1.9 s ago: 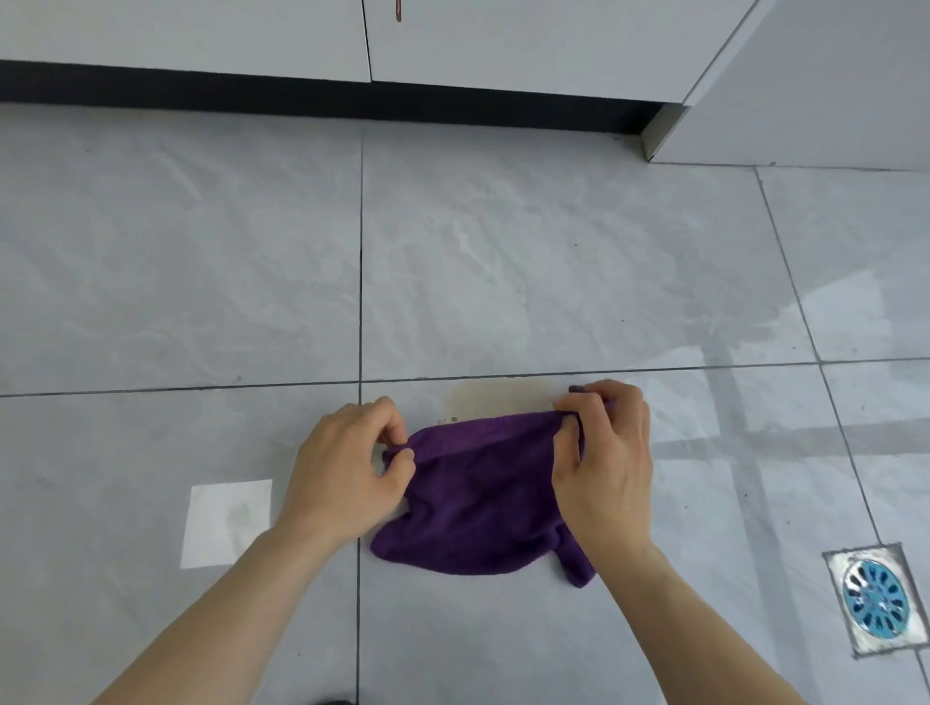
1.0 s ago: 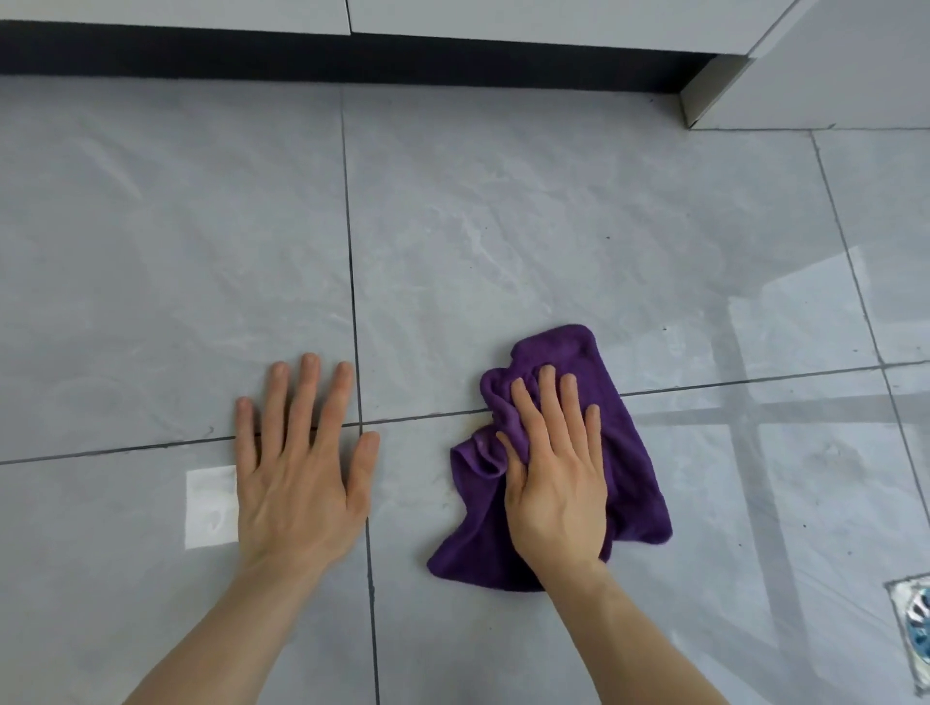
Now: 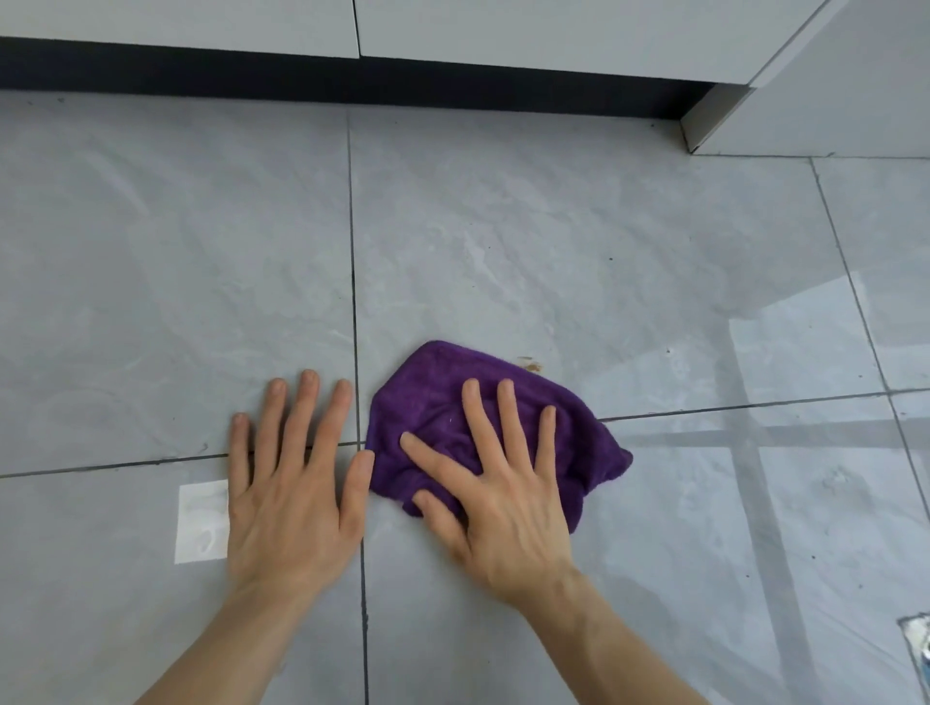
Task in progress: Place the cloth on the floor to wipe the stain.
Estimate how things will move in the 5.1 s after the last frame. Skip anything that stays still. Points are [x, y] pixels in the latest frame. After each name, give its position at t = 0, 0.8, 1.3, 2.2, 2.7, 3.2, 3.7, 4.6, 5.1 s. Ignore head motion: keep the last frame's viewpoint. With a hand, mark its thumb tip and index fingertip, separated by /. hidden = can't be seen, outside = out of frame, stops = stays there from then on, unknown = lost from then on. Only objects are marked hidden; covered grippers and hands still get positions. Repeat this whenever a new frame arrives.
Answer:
purple cloth: [487, 432] [543, 349] [540, 488] [469, 560] [489, 523] [480, 522] [466, 546] [507, 551] [770, 570]
left hand: [359, 452]/[335, 388] [357, 453]/[332, 388] [361, 454]/[331, 388] [357, 455]/[330, 386] [340, 467]/[327, 388] [433, 578]/[491, 475] [409, 632]/[438, 545] [459, 565]/[470, 533] [589, 605]/[662, 522]
right hand: [419, 489]/[413, 431] [503, 363]/[504, 326] [499, 518]/[493, 470] [426, 624]/[406, 578] [443, 573]/[442, 485] [434, 585]/[504, 452] [470, 604]/[449, 552] [545, 578]/[525, 529] [851, 636]/[861, 512]

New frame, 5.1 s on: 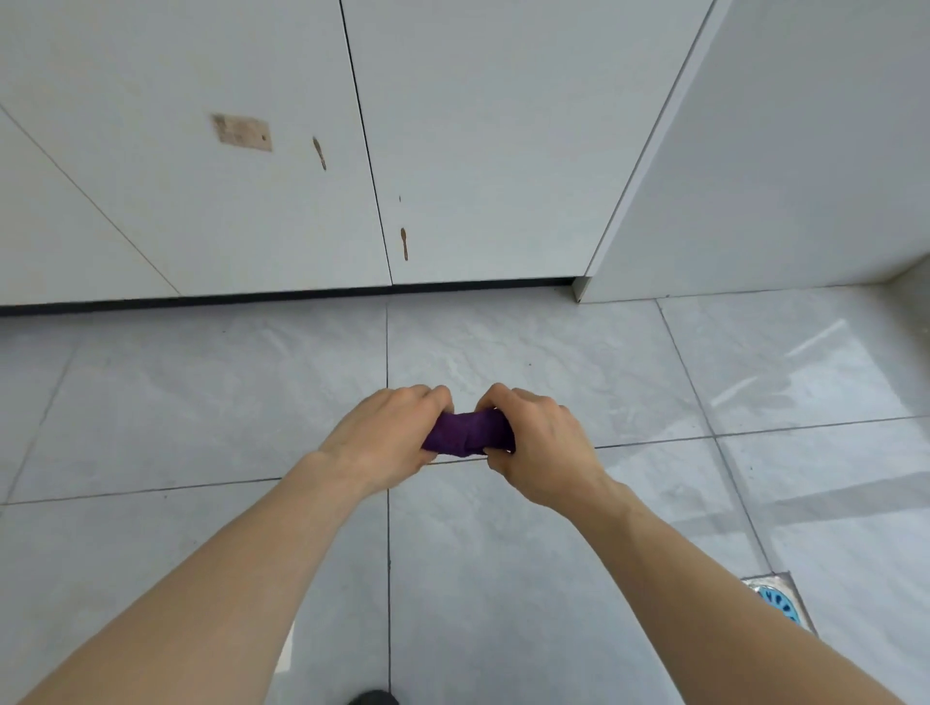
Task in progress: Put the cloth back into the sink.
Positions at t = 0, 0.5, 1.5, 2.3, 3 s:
purple cloth: [468, 433] hidden hidden hidden outside

